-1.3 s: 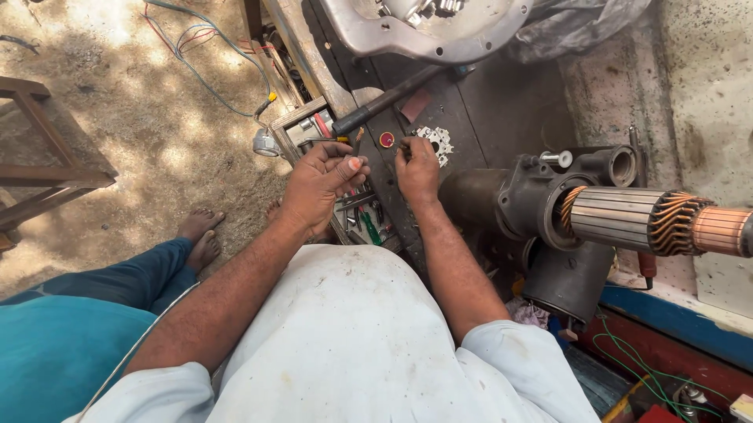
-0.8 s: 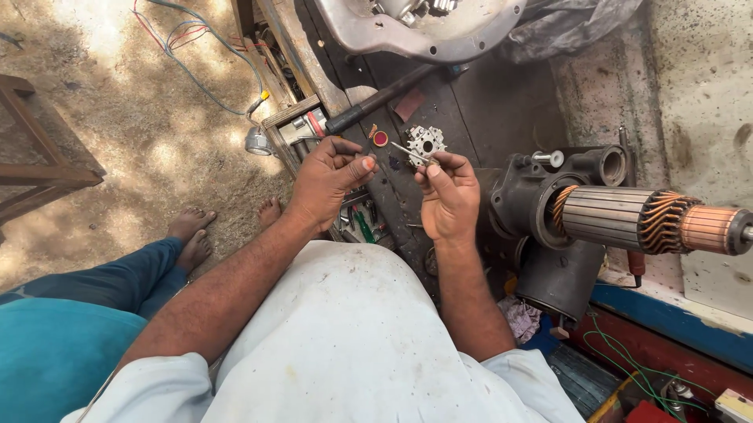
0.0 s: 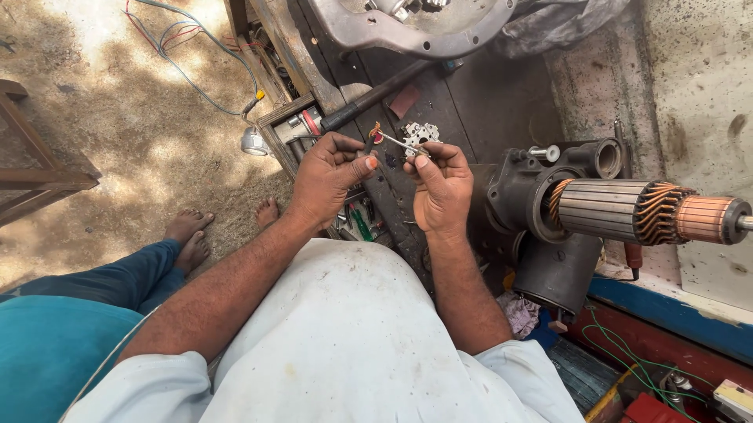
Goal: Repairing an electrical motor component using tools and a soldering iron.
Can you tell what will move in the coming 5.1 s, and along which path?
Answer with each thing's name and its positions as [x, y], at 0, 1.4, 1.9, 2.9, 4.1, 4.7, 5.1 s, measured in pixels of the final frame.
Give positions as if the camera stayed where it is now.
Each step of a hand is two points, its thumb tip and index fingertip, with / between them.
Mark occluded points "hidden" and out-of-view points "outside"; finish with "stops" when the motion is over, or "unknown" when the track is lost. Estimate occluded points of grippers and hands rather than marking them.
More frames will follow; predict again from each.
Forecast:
thin metal applicator tool: [404, 145] [407, 147] [406, 144] [400, 138] [406, 144] [418, 142] [460, 120]
left hand: [370, 160]/[361, 149] [353, 149]/[369, 153] [355, 149]/[372, 155] [343, 150]/[361, 153] [352, 151]/[380, 163] [361, 152]/[377, 154] [368, 169]/[363, 148]
right hand: [422, 159]/[428, 148] [428, 161]/[434, 150] [422, 159]/[429, 149] [399, 145]/[402, 136] [424, 159]/[431, 149] [435, 157]/[442, 147] [464, 128]/[469, 125]

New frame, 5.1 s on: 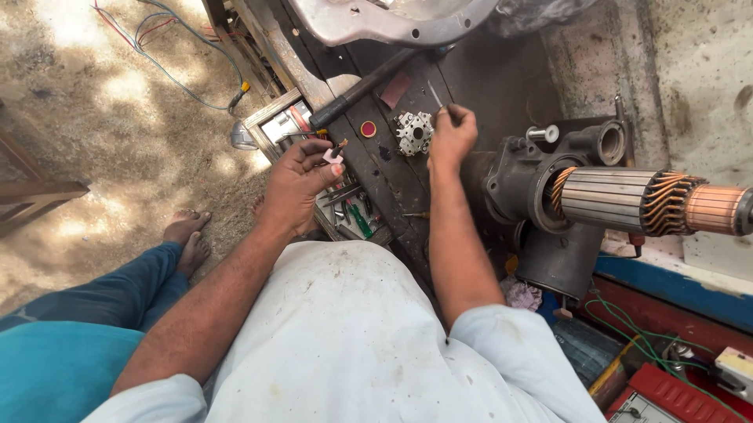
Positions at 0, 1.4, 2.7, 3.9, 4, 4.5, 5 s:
carbon brush with copper lead: [334, 154] [401, 311] [463, 314] [473, 337] [482, 336] [486, 311] [442, 281]
yellow-handled needle-nose pliers: hidden [449, 274] [457, 413] [451, 388] [453, 382] [452, 347] [417, 316]
left hand: [338, 169]/[331, 147] [405, 321]/[396, 298] [472, 328]/[453, 314] [493, 355]/[471, 329] [487, 351]/[466, 324] [457, 375]/[457, 361] [425, 341]/[421, 324]
right hand: [442, 108]/[447, 104] [431, 269]/[454, 268] outside [443, 422]/[426, 410] [439, 413]/[430, 403] [432, 366]/[435, 356] [621, 320]/[588, 296]

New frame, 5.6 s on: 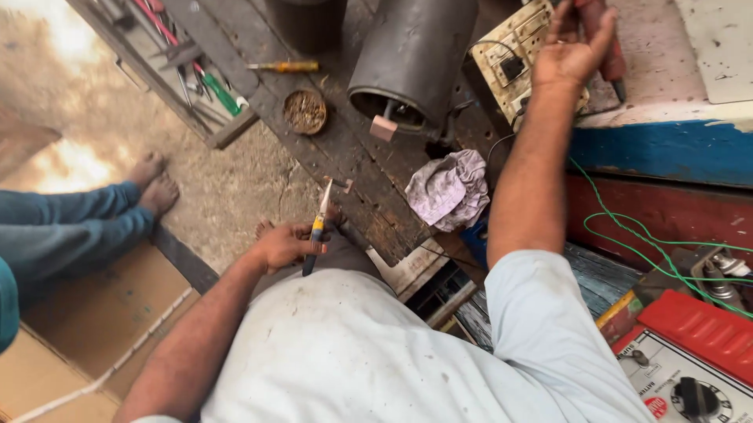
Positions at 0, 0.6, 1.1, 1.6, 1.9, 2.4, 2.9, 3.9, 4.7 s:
carbon brush with copper lead: [346, 186] [359, 163] [364, 159] [364, 162] [364, 162] [366, 163] [369, 162] [367, 157] [363, 157]
yellow-handled needle-nose pliers: [319, 224] [332, 200] [337, 194] [337, 194] [339, 196] [339, 195] [342, 194] [338, 189] [336, 189]
red-handled soldering iron: [592, 12] [527, 277] [416, 234] [405, 197] [397, 190] [376, 186] [376, 185] [399, 176] [420, 169]
left hand: [324, 249]/[328, 237] [337, 221]/[331, 219] [340, 217]/[339, 215] [341, 215]/[336, 208] [342, 216]/[336, 209] [344, 216]/[336, 210] [346, 216]/[337, 203] [341, 214]/[333, 198] [337, 216]/[328, 199]
right hand: [618, 15]/[595, 1] [584, 304]/[588, 266] [479, 245]/[486, 221] [461, 197]/[470, 174] [454, 189]/[464, 165] [433, 182]/[445, 156] [433, 180]/[443, 156] [457, 166]/[464, 148] [481, 157]/[479, 149]

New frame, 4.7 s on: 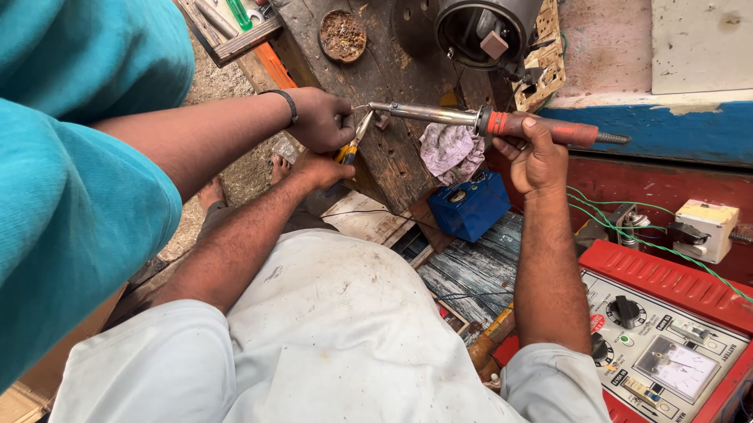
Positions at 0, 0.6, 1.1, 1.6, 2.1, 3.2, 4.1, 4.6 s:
right hand: [529, 121]/[519, 117] [526, 129]/[521, 116] [516, 132]/[517, 109] [532, 120]/[522, 112] [529, 124]/[524, 112] stops

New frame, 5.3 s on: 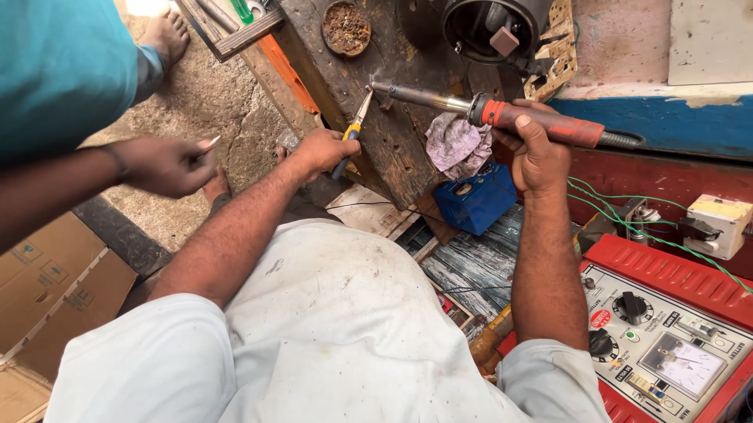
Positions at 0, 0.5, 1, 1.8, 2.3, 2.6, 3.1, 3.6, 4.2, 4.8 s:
red-handled soldering iron: [491, 112] [479, 104] [470, 93] [466, 89] [469, 90] [495, 107] [470, 101] [464, 91] [463, 83] [471, 93]
right hand: [524, 120]/[524, 103] [510, 111]/[512, 92] [499, 98]/[501, 81] [486, 97]/[490, 75] [491, 100]/[496, 78] [523, 122]/[530, 97] [493, 112]/[501, 89] [487, 93]/[493, 76] [486, 85]/[490, 70] [495, 99]/[498, 82]

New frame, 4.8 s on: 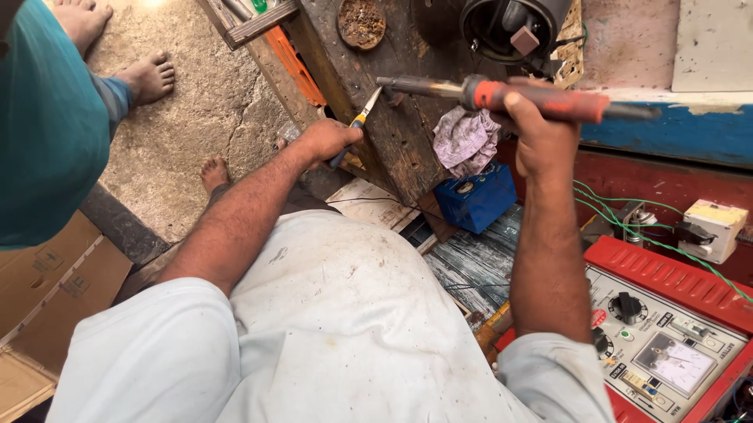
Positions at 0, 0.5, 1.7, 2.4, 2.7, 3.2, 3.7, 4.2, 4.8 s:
carbon brush with copper lead: [395, 99] [400, 100] [403, 112] [410, 115] [413, 114] [408, 113] [408, 112] [405, 111] [400, 113]
yellow-handled needle-nose pliers: [358, 122] [360, 123] [361, 133] [368, 136] [371, 135] [369, 134] [371, 133] [368, 132] [357, 135]
red-handled soldering iron: [486, 94] [515, 122] [523, 110] [520, 100] [520, 98] stops
left hand: [359, 137]/[357, 146] [361, 139]/[360, 147] [361, 152]/[358, 157] [350, 133]/[325, 112] [355, 125]/[342, 129] [364, 121]/[353, 108] [365, 120]/[355, 107] [366, 147]/[362, 138] [357, 152]/[355, 158]
right hand: [510, 101]/[514, 85] [550, 134]/[547, 120] [563, 108]/[545, 106] [564, 85]/[544, 89] [562, 79]/[541, 84] [560, 75]/[540, 76] stops

